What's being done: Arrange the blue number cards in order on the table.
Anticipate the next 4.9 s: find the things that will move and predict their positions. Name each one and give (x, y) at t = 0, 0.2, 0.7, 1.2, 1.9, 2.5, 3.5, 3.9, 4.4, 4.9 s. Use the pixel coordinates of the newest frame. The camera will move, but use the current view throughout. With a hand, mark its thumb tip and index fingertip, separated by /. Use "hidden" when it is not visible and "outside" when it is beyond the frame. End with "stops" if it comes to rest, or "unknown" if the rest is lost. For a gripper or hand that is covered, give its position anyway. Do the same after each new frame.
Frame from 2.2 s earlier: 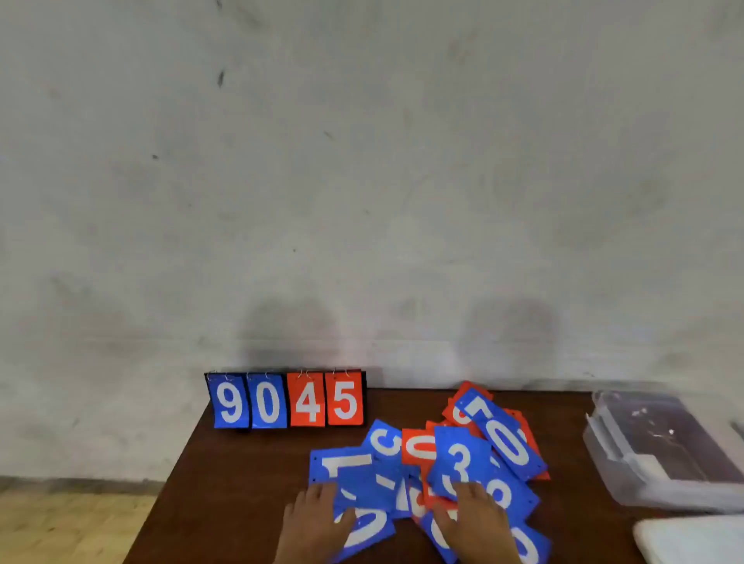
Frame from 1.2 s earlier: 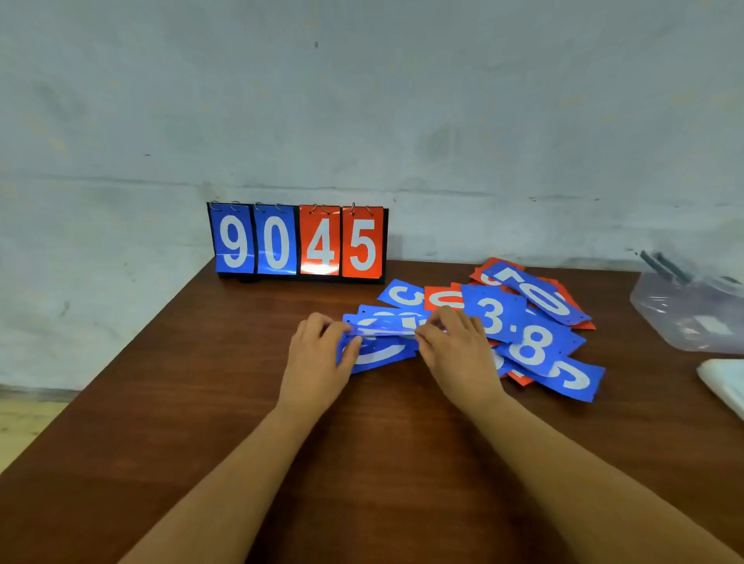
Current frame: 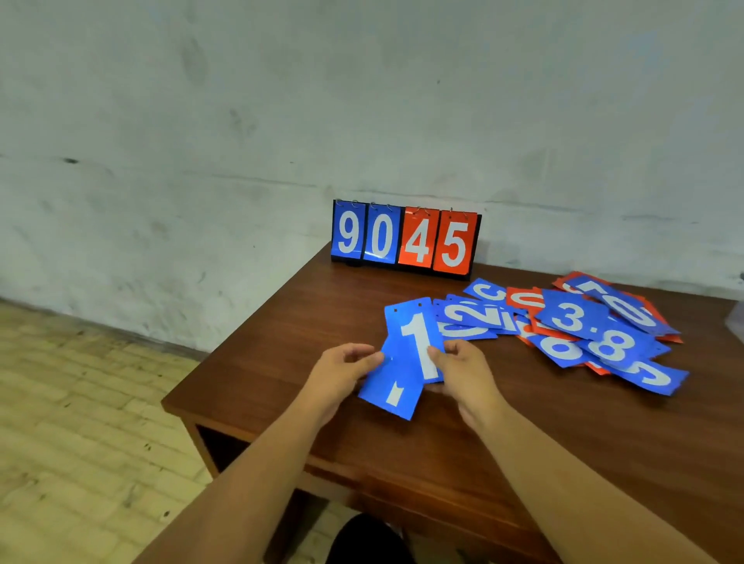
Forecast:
blue number 1 card: (415, 340) (417, 328) (360, 323) (335, 339) (332, 331) stops
blue number 1 card: (393, 384) (363, 348) (331, 340) (318, 320) hidden hidden hidden hidden hidden hidden
blue number 2 card: (465, 314) (465, 314) (465, 314) (465, 314) (459, 316) (426, 309) (437, 316) (425, 344) (375, 359) (374, 335)
blue number 0 card: (465, 331) (465, 331) (465, 331) (465, 331) (465, 331) (466, 328) (487, 296) (431, 352) (348, 348) (288, 343)
left hand: (382, 355)/(378, 351) (353, 344)/(351, 335) (318, 331)/(321, 328) (318, 348)/(320, 331) (446, 337)/(436, 319) (406, 310)/(413, 319) (419, 312)/(403, 290) (412, 341)/(399, 320) (327, 340)/(321, 333) (263, 331)/(257, 326)
right hand: (430, 346)/(435, 349) (427, 333)/(430, 337) (376, 320)/(385, 309) (346, 340)/(352, 339) (467, 334)/(475, 317) (466, 308)/(467, 302) (468, 300)/(470, 300) (421, 351)/(450, 343) (380, 348)/(385, 352) (393, 326)/(396, 335)

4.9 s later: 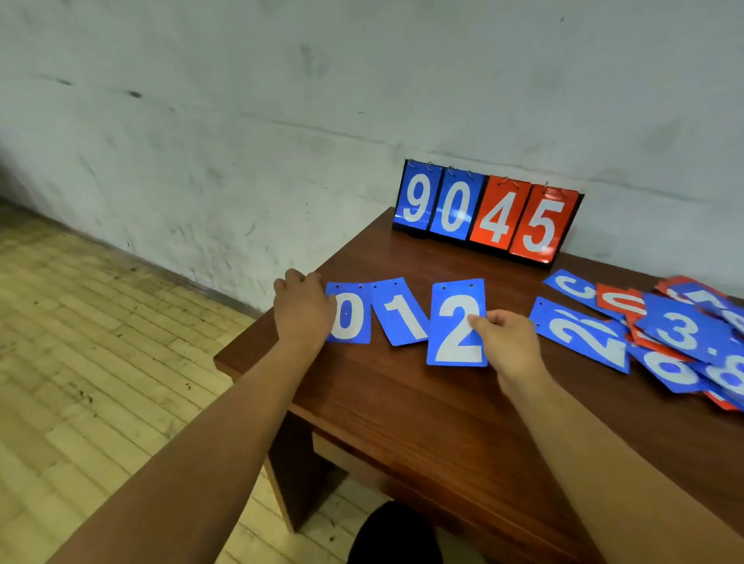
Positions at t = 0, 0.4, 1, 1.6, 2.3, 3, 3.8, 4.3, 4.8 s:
blue number 2 card: (458, 323) (474, 326) (470, 332) (500, 321) stops
blue number 0 card: (346, 314) (344, 313) (352, 300) stops
blue number 2 card: (581, 335) (581, 335) (581, 335) (576, 333) (524, 328) (527, 340) (499, 326) (481, 337) (485, 340)
blue number 3 card: hidden hidden hidden hidden (597, 327) (556, 322) (586, 387) (581, 393) (582, 371)
left hand: (322, 297)/(315, 290) (429, 331)/(425, 309) (361, 305)/(359, 296) (555, 357)/(554, 349) (516, 314)/(511, 316) (510, 324)/(518, 326) (483, 312)/(486, 324) (479, 327)/(476, 314) (495, 360)/(499, 339)
right hand: (472, 313)/(472, 323) (485, 317)/(497, 317) (462, 342)/(456, 324) (582, 362)/(600, 336) (596, 339)/(606, 324) (579, 354)/(571, 342) (599, 373)/(612, 372) (595, 381)/(606, 380) (596, 359)/(595, 354)

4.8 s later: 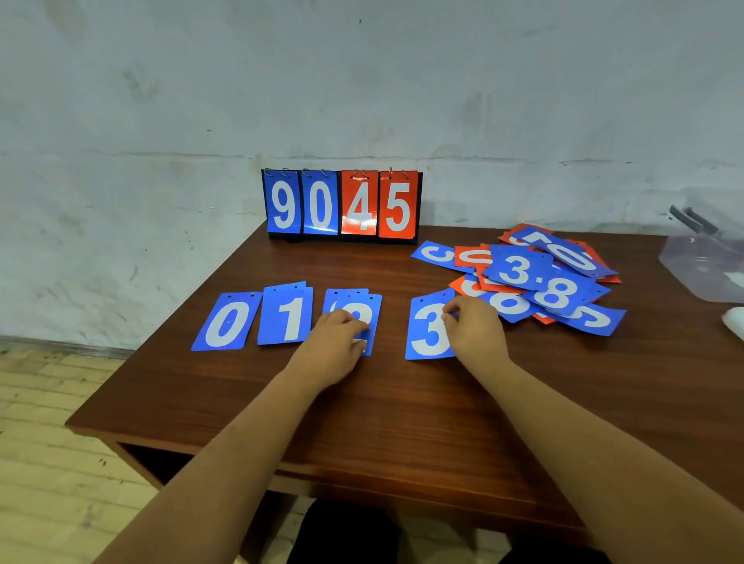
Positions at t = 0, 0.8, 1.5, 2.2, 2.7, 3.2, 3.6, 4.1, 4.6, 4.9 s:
blue number 3 card: (431, 326) (445, 320) (436, 341) (436, 341) (436, 341) (436, 341) (436, 341) hidden hidden hidden
blue number 8 card: (557, 292) (546, 304) (441, 278) (445, 285) (411, 289) (414, 314) (358, 311) (403, 319) (554, 354) (623, 373)
blue number 3 card: (516, 269) (516, 269) (519, 263) (470, 262) (452, 294) (455, 321) (467, 314) (445, 329) (438, 329) (438, 329)
left hand: (364, 337)/(367, 318) (470, 329)/(472, 319) (433, 286)/(432, 283) (438, 293)/(441, 292) (423, 320)/(427, 313) (416, 335)/(416, 331) (346, 310)/(331, 304) (390, 318)/(389, 315) (502, 335)/(505, 324) (498, 346)/(474, 322)
right hand: (446, 312)/(447, 307) (526, 308)/(531, 300) (494, 286)/(501, 271) (495, 282)/(490, 271) (458, 336)/(459, 309) (463, 330)/(461, 331) (482, 313)/(494, 312) (449, 304)/(450, 312) (579, 345)/(591, 333) (658, 370)/(671, 367)

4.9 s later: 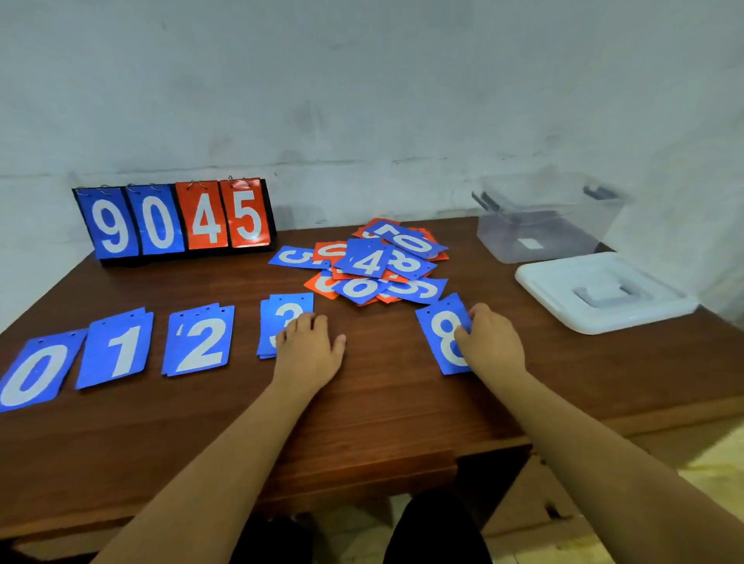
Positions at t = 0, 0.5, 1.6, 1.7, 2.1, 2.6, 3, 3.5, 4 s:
blue number 8 card: (449, 334) (459, 316) (483, 321) stops
blue number 4 card: (365, 258) (365, 258) (338, 265) (332, 269) (306, 285) (310, 289) (290, 317) (303, 312) hidden
blue number 6 card: (360, 288) (360, 288) (360, 288) (359, 288) (355, 287) (325, 268) (319, 333) (326, 358) (359, 352)
left hand: (342, 333)/(323, 316) (308, 343)/(312, 327) (324, 253)/(332, 270) (328, 261)/(332, 270) (295, 286)/(292, 283) (293, 287)/(298, 289) (305, 336)/(297, 321) (292, 342)/(289, 342) (332, 344)/(322, 327)
right hand: (463, 326)/(472, 320) (450, 325)/(445, 318) (356, 268)/(352, 263) (341, 282)/(336, 276) (353, 296)/(362, 291) (351, 275)/(342, 270) (334, 337)/(347, 308) (345, 340)/(351, 348) (375, 339)/(386, 332)

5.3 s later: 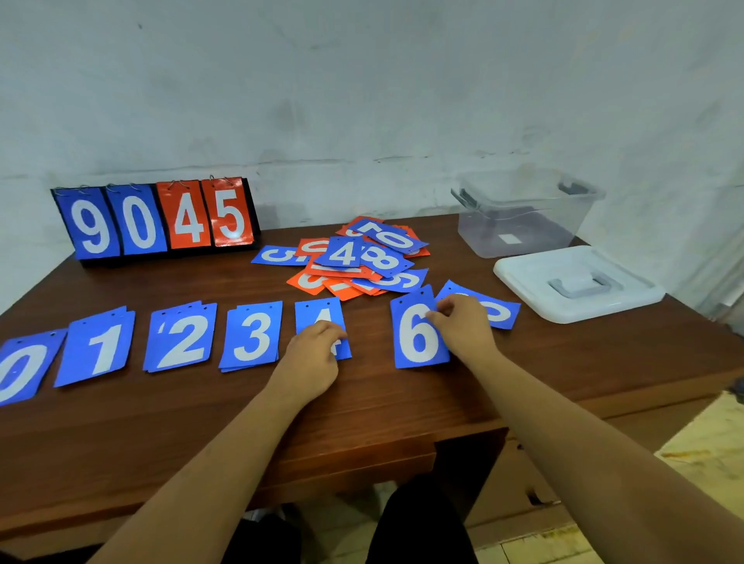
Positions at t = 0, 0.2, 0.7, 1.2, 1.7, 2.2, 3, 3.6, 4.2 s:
blue number 4 card: (322, 327) (322, 326) (317, 328) (321, 346) stops
blue number 6 card: (418, 329) (407, 331) (406, 320) (423, 327) stops
blue number 4 card: (342, 252) (342, 252) (342, 252) (342, 252) (344, 251) (317, 215) (317, 329) (314, 322) (314, 322)
blue number 8 card: (381, 259) (381, 259) (381, 259) (381, 259) (379, 256) (386, 245) (367, 295) (381, 302) (481, 279)
left hand: (328, 347)/(346, 326) (329, 344)/(345, 326) (325, 342)/(336, 328) (325, 307)/(331, 297) (342, 258)/(316, 248) (313, 234)/(311, 231) (306, 326)/(296, 324) (361, 301)/(357, 301) (432, 335)/(434, 317)
right hand: (430, 309)/(439, 305) (418, 313)/(430, 306) (407, 325)/(405, 314) (399, 292)/(404, 281) (376, 269)/(400, 257) (409, 239)/(413, 239) (383, 301)/(391, 305) (410, 293)/(411, 290) (487, 276)/(495, 272)

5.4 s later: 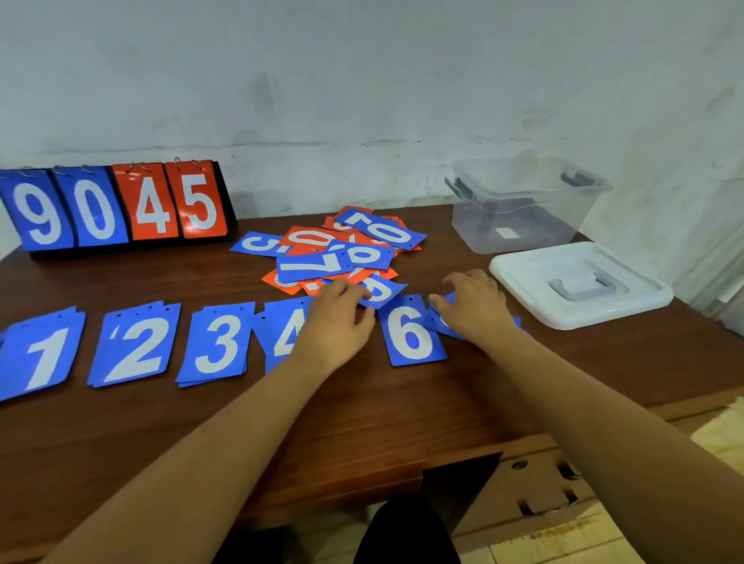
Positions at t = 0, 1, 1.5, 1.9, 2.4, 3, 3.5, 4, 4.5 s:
blue number 8 card: (453, 316) (472, 320) stops
blue number 9 card: (374, 290) (387, 243) (285, 262) (270, 288) (256, 287) (291, 353) (324, 353) (303, 344) (317, 342)
blue number 7 card: (313, 265) (327, 259) (332, 255) (317, 263) (319, 221) (321, 385) (390, 356) (377, 349) (416, 330)
left hand: (371, 306)/(368, 287) (319, 255)/(314, 253) (262, 263)/(267, 267) (243, 281)/(247, 280) (230, 283)/(235, 281) (285, 364)/(289, 349) (322, 359)/(305, 343) (301, 344)/(281, 333) (314, 342)/(294, 333)
right hand: (432, 296)/(446, 282) (405, 224)/(406, 229) (340, 247)/(346, 259) (328, 275)/(334, 252) (351, 224)/(351, 224) (343, 347)/(342, 301) (408, 341)/(412, 352) (393, 326)/(397, 342) (431, 313)/(442, 306)

